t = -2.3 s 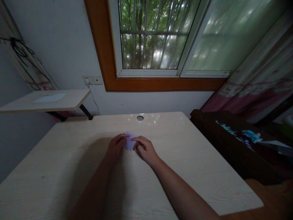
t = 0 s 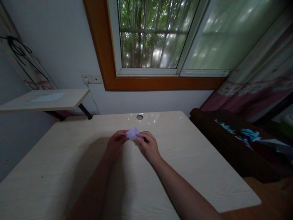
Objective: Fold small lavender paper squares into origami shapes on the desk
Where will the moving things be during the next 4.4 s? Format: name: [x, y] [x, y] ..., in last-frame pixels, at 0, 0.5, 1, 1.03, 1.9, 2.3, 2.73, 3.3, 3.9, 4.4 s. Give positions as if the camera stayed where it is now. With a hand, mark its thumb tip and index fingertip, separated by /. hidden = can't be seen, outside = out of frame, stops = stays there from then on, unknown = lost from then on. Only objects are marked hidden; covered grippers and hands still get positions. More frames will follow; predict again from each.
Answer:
folded lavender origami paper: [132, 134] [132, 134] [131, 138] [131, 138] [134, 140] [134, 142] stops
left hand: [128, 138]/[126, 136] [129, 139]/[125, 138] [131, 142]/[126, 139] [131, 142]/[126, 138] [131, 141]/[128, 135] [131, 140]/[129, 136] [131, 141]/[130, 136] [132, 141]/[130, 136] [131, 141]/[130, 137] [131, 142]/[131, 140]

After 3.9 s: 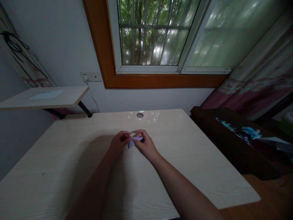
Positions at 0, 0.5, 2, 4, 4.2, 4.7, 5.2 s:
folded lavender origami paper: [134, 141] [134, 141] [136, 140] [136, 136] stops

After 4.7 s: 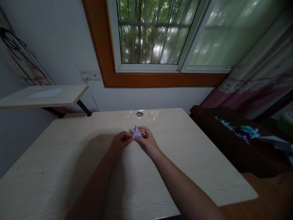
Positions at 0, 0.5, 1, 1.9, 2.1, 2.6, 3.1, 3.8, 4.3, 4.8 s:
folded lavender origami paper: [136, 133] [136, 133] [137, 133] [136, 134] [137, 138] [137, 140] [138, 142] [136, 137] [136, 137] [133, 142]
left hand: [133, 140]/[131, 138] [132, 140]/[131, 139] [132, 139]/[130, 139] [133, 141]/[131, 142] [133, 142]/[131, 144] [133, 143]/[131, 145] [134, 145]/[131, 147] [132, 140]/[129, 143] [132, 140]/[131, 141] [132, 137]/[129, 140]
right hand: [136, 137]/[138, 129] [136, 138]/[139, 128] [136, 138]/[139, 128] [134, 139]/[137, 129] [137, 136]/[140, 128] [138, 134]/[143, 126] [141, 132]/[145, 125] [138, 134]/[141, 128] [138, 134]/[141, 128] [133, 140]/[135, 133]

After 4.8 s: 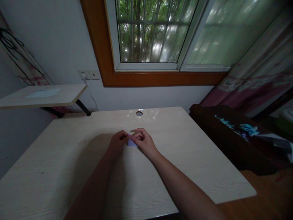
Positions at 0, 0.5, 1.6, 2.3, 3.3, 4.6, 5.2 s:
folded lavender origami paper: [132, 141] [127, 136] [129, 138] [132, 140] [132, 137] [132, 136] [134, 135]
left hand: [131, 137]/[128, 139] [123, 131]/[122, 135] [129, 136]/[129, 133] [131, 138]/[130, 139] [129, 136]/[129, 134] [128, 135]/[128, 137] [128, 136]/[129, 138]
right hand: [132, 139]/[134, 132] [135, 136]/[137, 131] [134, 138]/[132, 139] [134, 138]/[132, 139] [136, 136]/[135, 137] [135, 136]/[133, 135] [138, 133]/[137, 136]

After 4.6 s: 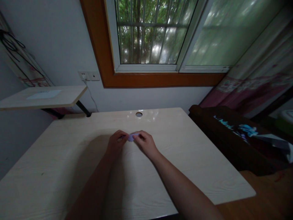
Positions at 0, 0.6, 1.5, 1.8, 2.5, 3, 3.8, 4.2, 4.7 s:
right hand: [135, 137]/[133, 136] [138, 134]/[137, 137] [135, 137]/[133, 135] [134, 139]/[132, 139] [142, 132]/[140, 132] [137, 135]/[135, 136] [138, 133]/[137, 135] [134, 138]/[133, 138] [135, 138]/[134, 138]

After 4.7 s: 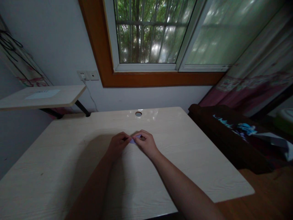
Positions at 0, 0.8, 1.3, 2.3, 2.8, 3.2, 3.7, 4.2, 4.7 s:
folded lavender origami paper: [134, 139] [135, 137] [139, 133] [132, 131] [134, 131] [131, 133] [131, 133] [130, 134] [132, 136]
left hand: [130, 139]/[130, 141] [130, 138]/[129, 141] [126, 134]/[126, 137] [125, 133]/[125, 136] [128, 136]/[127, 138] [130, 137]/[130, 141] [131, 139]/[131, 142] [128, 134]/[126, 128] [129, 136]/[126, 128]
right hand: [134, 137]/[133, 138] [141, 131]/[140, 134] [147, 128]/[145, 130] [140, 130]/[139, 133] [135, 135]/[138, 129] [136, 135]/[136, 130] [135, 134]/[133, 133] [135, 137]/[135, 134] [135, 138]/[136, 128]

